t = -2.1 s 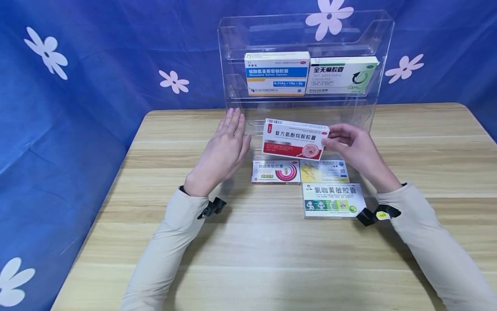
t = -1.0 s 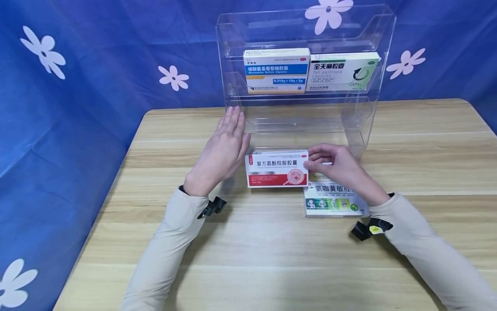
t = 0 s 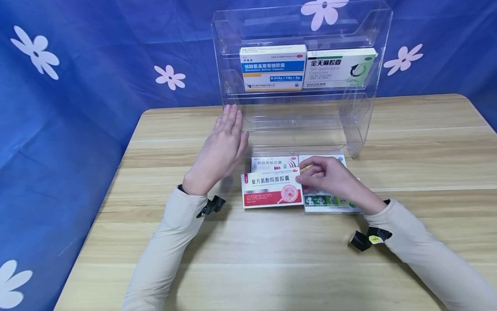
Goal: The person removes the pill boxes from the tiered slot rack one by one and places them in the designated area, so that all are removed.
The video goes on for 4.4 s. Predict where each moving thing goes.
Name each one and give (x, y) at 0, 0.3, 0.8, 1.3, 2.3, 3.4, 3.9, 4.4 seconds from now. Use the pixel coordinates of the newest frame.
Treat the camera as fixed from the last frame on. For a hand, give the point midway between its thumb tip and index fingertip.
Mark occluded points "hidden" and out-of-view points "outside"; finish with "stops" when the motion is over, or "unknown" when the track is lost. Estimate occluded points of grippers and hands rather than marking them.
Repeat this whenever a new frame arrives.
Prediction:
right hand: (285, 175) (284, 179) (284, 183) (285, 182) (250, 210) (255, 206) (256, 207) (277, 178)

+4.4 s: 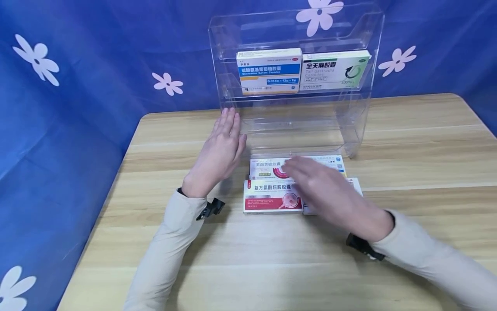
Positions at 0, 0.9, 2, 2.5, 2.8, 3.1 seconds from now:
right hand: (275, 179) (344, 67) (339, 58) stops

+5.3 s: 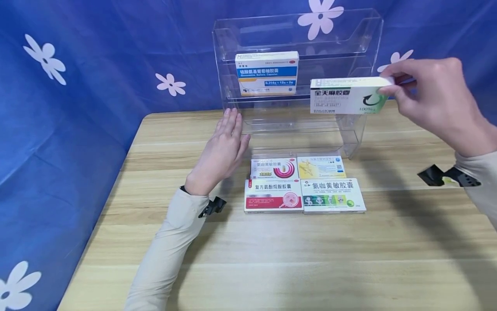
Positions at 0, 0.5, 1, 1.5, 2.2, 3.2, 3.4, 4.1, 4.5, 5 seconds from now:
white and green pill box with circular arrow: (350, 96) (352, 132) (342, 178) (339, 207) (338, 221) (340, 228) (340, 228) (339, 236) (336, 238) (338, 232)
right hand: (373, 83) (373, 121) (358, 165) (352, 192) (349, 206) (345, 211) (345, 211) (338, 223) (327, 242) (334, 233)

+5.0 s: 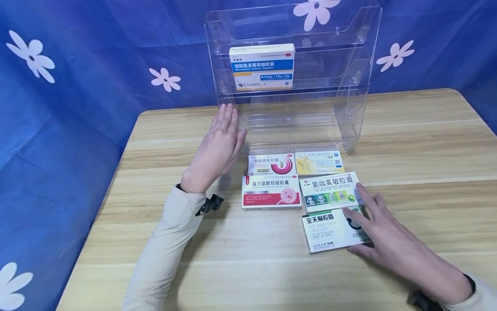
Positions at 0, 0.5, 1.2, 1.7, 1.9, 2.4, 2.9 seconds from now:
right hand: (333, 230) (330, 228) (304, 88) (282, 57) (276, 59) (278, 59) (284, 54)

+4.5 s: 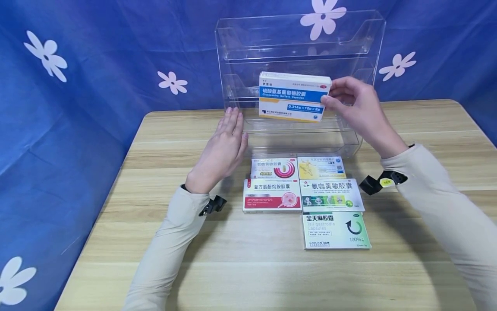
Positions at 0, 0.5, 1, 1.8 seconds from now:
blue, white and orange pill box: (294, 98) (294, 128) (286, 166) (273, 223)
right hand: (312, 93) (311, 121) (302, 156) (289, 208)

